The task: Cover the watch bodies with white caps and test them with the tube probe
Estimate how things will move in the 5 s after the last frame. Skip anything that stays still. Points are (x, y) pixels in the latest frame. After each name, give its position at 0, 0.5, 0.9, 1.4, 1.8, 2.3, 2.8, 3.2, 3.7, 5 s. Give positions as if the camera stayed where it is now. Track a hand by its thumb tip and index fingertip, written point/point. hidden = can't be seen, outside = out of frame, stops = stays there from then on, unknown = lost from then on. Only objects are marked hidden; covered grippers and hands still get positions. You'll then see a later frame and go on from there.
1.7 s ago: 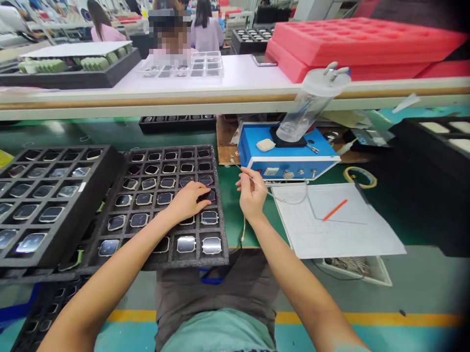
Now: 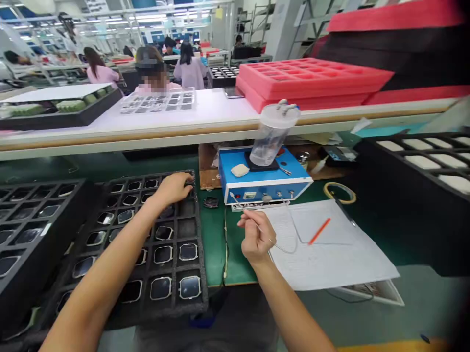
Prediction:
purple watch body: (189, 183) (192, 193) (205, 205) (216, 228) stops
purple watch body: hidden hidden hidden hidden (171, 208) (222, 225) (216, 223) stops
purple watch body: (185, 182) (185, 182) (185, 182) (185, 182) (185, 182) (185, 182) (189, 172) (212, 189) (214, 198) (214, 204)
left hand: (194, 192)/(198, 185) (191, 200)/(192, 195) (202, 209)/(204, 207) (191, 224)/(191, 222) (174, 214)/(175, 209) (218, 229)/(219, 223) (190, 172)/(188, 172) (208, 193)/(211, 183) (213, 208)/(219, 195) (193, 192)/(197, 186)
right hand: (250, 223)/(243, 214) (250, 223)/(242, 215) (253, 225)/(245, 216) (252, 225)/(245, 218) (249, 225)/(243, 217) (252, 222)/(244, 215) (249, 212)/(241, 206) (254, 218)/(245, 211) (253, 221)/(245, 214) (249, 222)/(242, 215)

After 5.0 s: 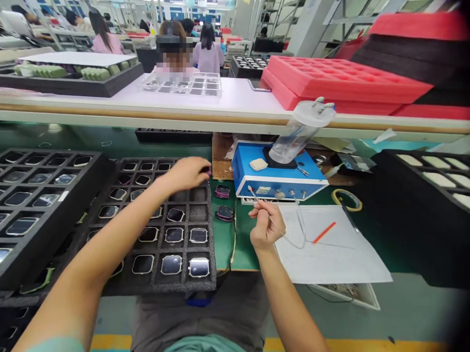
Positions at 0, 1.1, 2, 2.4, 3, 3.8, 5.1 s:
tube probe: (256, 199) (256, 202) (259, 200) (305, 200) (269, 215) (233, 216) (219, 226)
gold watch body with white back: (198, 266) (198, 266) (198, 266) (198, 266) (198, 266) (208, 238) (208, 225)
purple watch body: (206, 171) (228, 210) stops
purple watch body: (130, 166) hidden (226, 189) (254, 209) (254, 214) stops
right hand: (263, 212)/(258, 204) (263, 213)/(257, 205) (266, 211)/(259, 202) (316, 219)/(306, 207) (281, 215)/(277, 213) (240, 216)/(235, 213) (222, 229)/(218, 226)

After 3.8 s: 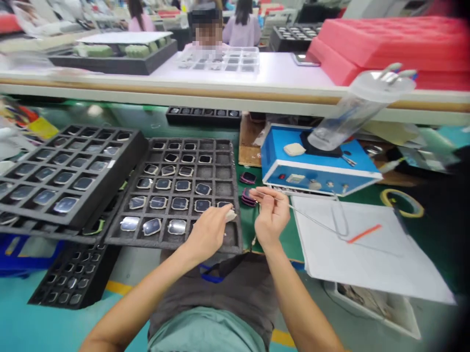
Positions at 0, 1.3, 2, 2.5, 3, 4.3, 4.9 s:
tube probe: (258, 195) (244, 202) (243, 202) (246, 200) (244, 202) (248, 199) (257, 206)
gold watch body with white back: (230, 214) (231, 202) (231, 201) (231, 200) (230, 201) (231, 199) (231, 235)
left hand: (224, 218)/(233, 208) (236, 206)/(233, 196) (235, 206)/(232, 195) (237, 203)/(230, 193) (236, 205)/(231, 195) (236, 204)/(229, 193) (226, 230)/(236, 230)
right hand: (268, 195)/(262, 192) (246, 206)/(243, 201) (246, 205)/(242, 202) (247, 202)/(242, 201) (246, 204)/(241, 202) (247, 201)/(241, 200) (262, 208)/(262, 203)

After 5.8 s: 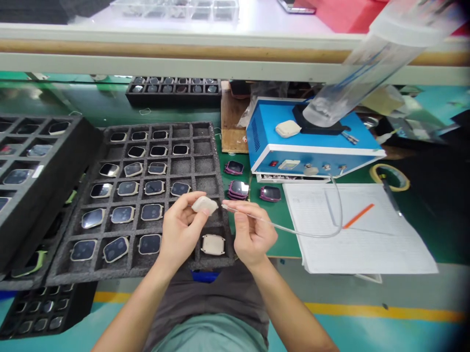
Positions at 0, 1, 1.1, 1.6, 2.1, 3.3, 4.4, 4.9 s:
gold watch body with white back: (205, 205) (210, 202) (210, 202) (209, 203) (209, 200) (209, 199) (209, 214) (206, 213)
left hand: (213, 208)/(204, 195) (213, 209)/(202, 204) (214, 209)/(203, 204) (213, 209)/(203, 204) (215, 206)/(201, 201) (216, 206)/(201, 200) (202, 216)/(204, 210) (181, 243)/(188, 238)
right hand: (236, 214)/(234, 210) (235, 211)/(231, 207) (235, 211)/(231, 207) (233, 212)/(229, 207) (232, 208)/(226, 205) (231, 207)/(226, 205) (246, 213)/(241, 209) (246, 213)/(246, 210)

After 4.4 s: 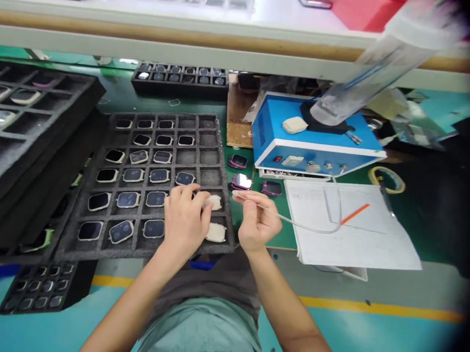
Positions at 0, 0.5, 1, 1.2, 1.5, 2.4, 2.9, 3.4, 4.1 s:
tube probe: (242, 198) (239, 204) (234, 196) (232, 197) stops
gold watch body with white back: hidden (187, 221) (210, 193) stops
left hand: (206, 204)/(208, 199) (185, 228)/(191, 224) (215, 196)/(206, 181) (212, 193)/(200, 185) (216, 195)/(210, 185) (218, 198)/(213, 185) (217, 196)/(209, 184) stops
right hand: (249, 203)/(245, 199) (250, 203)/(249, 200) (240, 203)/(236, 201) (238, 204)/(234, 200) (236, 203)/(232, 199) (234, 203)/(231, 197) (234, 199)/(229, 195) stops

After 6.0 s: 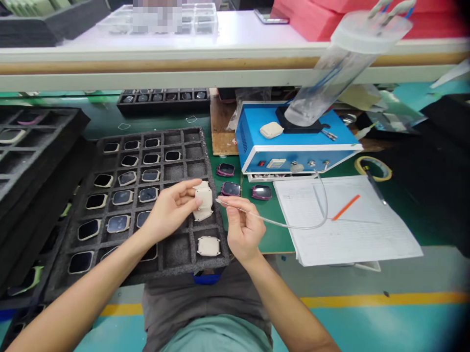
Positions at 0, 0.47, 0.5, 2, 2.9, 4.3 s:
gold watch body with white back: (203, 195) (207, 202) (207, 202) (206, 199) (206, 200) (197, 167)
left hand: (206, 199)/(204, 184) (213, 208)/(209, 195) (213, 209)/(210, 195) (212, 206)/(209, 193) (211, 207)/(208, 194) (190, 173)/(196, 170)
right hand: (230, 209)/(225, 205) (225, 208)/(220, 204) (225, 208)/(220, 204) (223, 205)/(216, 202) (223, 205)/(216, 203) (234, 209)/(230, 204)

